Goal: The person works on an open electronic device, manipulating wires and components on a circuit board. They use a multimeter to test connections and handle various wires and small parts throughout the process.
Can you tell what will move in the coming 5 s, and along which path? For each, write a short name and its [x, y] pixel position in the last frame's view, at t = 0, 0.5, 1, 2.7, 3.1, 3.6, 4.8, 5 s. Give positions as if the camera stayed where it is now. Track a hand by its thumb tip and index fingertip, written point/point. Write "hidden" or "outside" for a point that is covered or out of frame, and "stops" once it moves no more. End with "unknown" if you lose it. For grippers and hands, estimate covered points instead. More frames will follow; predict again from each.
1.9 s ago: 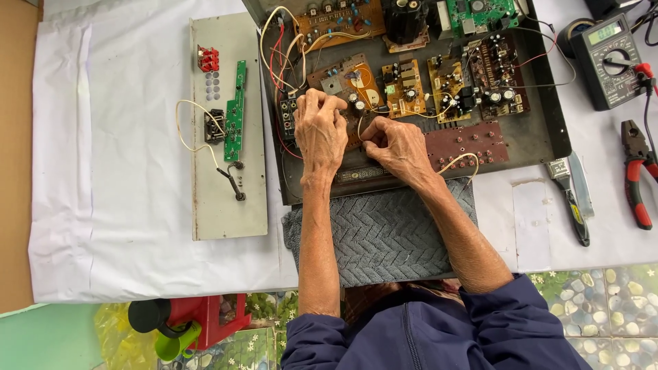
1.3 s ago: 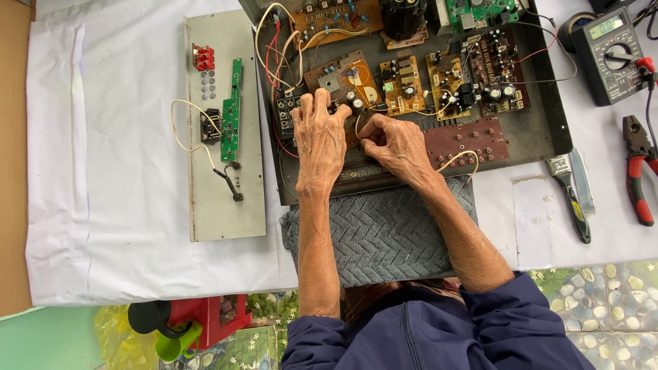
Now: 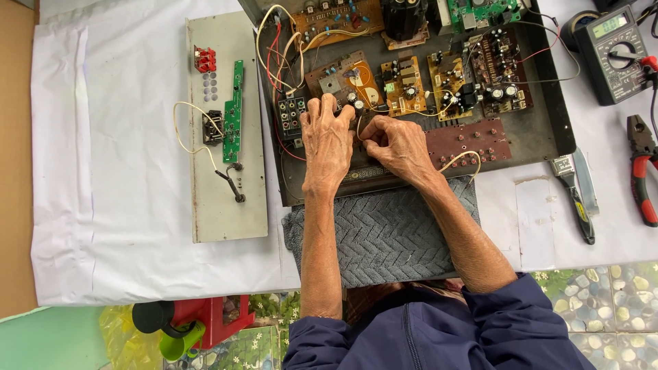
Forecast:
left hand: [350, 133]/[347, 127] [349, 131]/[347, 125] [347, 129]/[346, 125] [347, 130]/[344, 118] [346, 131]/[344, 116] [351, 127]/[344, 113] [338, 105]/[343, 103] [341, 106]/[345, 104]

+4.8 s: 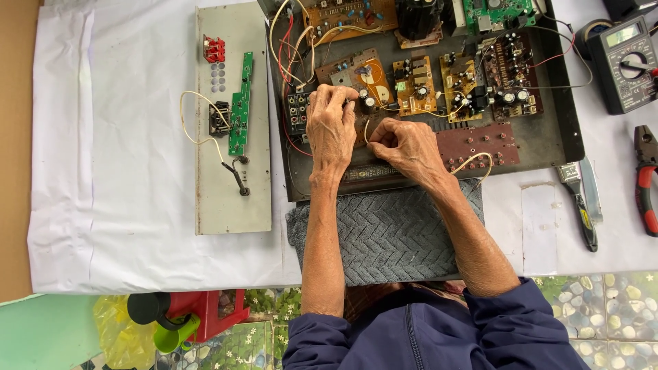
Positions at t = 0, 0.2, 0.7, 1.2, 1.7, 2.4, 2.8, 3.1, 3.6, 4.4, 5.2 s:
cream-colored loose wire: [458, 170] [459, 169] [461, 169] [463, 169] [428, 158] [409, 175] [413, 183] [416, 188] [421, 189] [423, 186] [419, 191]
left hand: [350, 103]/[355, 101] [353, 104]/[357, 102] [352, 104]/[354, 104] [352, 101]/[356, 103] [344, 88]/[356, 102] [385, 110]/[384, 114] [405, 122]/[403, 121] [415, 125]/[412, 127] [415, 123]/[412, 126] [413, 121]/[409, 121] [412, 129]/[407, 131]
right hand: [373, 146]/[374, 143] [375, 146]/[374, 143] [374, 145]/[379, 142] [375, 151]/[377, 150] [397, 120]/[402, 119] [392, 112]/[399, 94] [402, 107]/[398, 104] [408, 108]/[405, 112] [413, 104]/[418, 108] [410, 105]/[402, 98] [414, 113]/[405, 118]

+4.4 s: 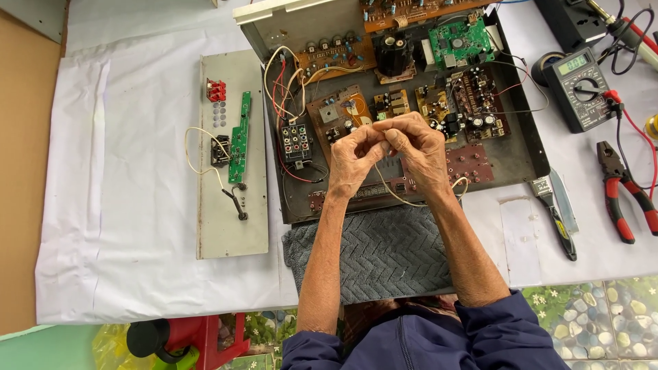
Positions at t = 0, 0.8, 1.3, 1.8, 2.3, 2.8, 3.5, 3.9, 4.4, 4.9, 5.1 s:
cream-colored loose wire: [404, 200] [401, 205] [402, 208] [403, 203] [403, 204] [403, 205] [449, 198] [452, 206] [457, 212] [452, 204] [454, 203]
left hand: [391, 143]/[388, 143] [391, 150]/[387, 152] [393, 149]/[392, 148] [394, 146]/[390, 148] [386, 144]/[387, 145] [396, 148]/[391, 146] [361, 127]/[359, 124] [340, 123]/[348, 114] [357, 124]/[354, 123] [346, 123]/[345, 133] [347, 118]/[352, 122]
right hand: [387, 129]/[380, 124] [391, 136]/[384, 141] [391, 132]/[390, 134] [408, 116]/[412, 125] [392, 128]/[378, 121] [385, 135]/[382, 134] [367, 146]/[368, 148] [375, 139]/[378, 140] [379, 133]/[381, 133] [372, 137]/[374, 138] [378, 133]/[380, 136]

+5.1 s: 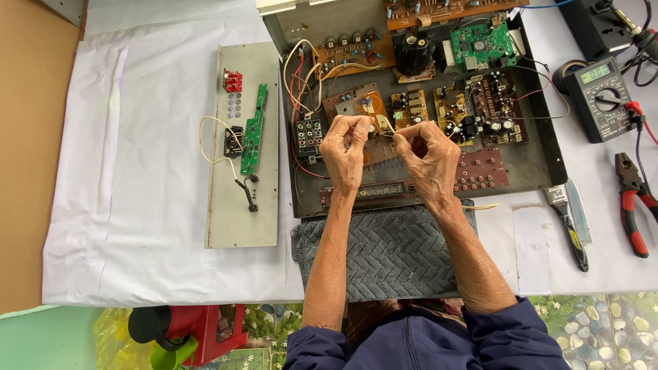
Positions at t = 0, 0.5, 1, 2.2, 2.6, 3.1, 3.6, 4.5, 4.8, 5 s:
cream-colored loose wire: [470, 208] [469, 203] [468, 202] [460, 195] [468, 194] [464, 194] stops
left hand: [366, 117]/[371, 121] [361, 122]/[370, 114] [370, 125]/[375, 118] [359, 122]/[366, 126] [349, 116]/[352, 111] [358, 123]/[361, 123] [365, 125]/[362, 128] [362, 128]/[363, 134] stops
right hand: [396, 133]/[398, 137] [390, 139]/[391, 141] [386, 142]/[388, 143] [380, 149]/[380, 150] [390, 143]/[390, 143] [387, 146]/[388, 147] [388, 146]/[387, 147] [396, 143]/[394, 142] stops

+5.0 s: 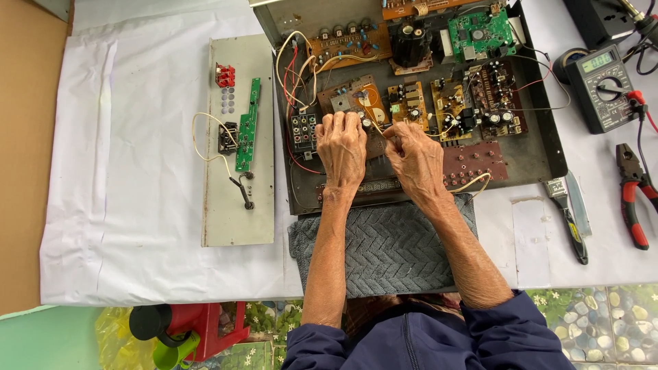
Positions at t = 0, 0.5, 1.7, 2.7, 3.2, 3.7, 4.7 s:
right hand: [391, 141]/[388, 138] [390, 140]/[384, 135] [390, 144]/[378, 131] [385, 148]/[376, 132] [382, 147]/[374, 136] stops

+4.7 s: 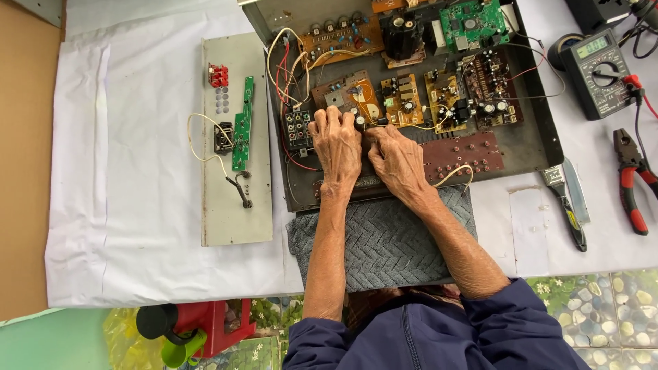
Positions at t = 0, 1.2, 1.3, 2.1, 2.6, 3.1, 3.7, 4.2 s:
left hand: [349, 129]/[349, 128] [349, 126]/[349, 126] [349, 126]/[349, 126] [347, 133]/[349, 129] [364, 134]/[351, 135] [362, 131]/[349, 131] stops
right hand: [374, 145]/[365, 133] [372, 145]/[368, 134] [372, 145]/[367, 134] [369, 151]/[368, 143] [369, 152]/[368, 149] [369, 152]/[374, 144] stops

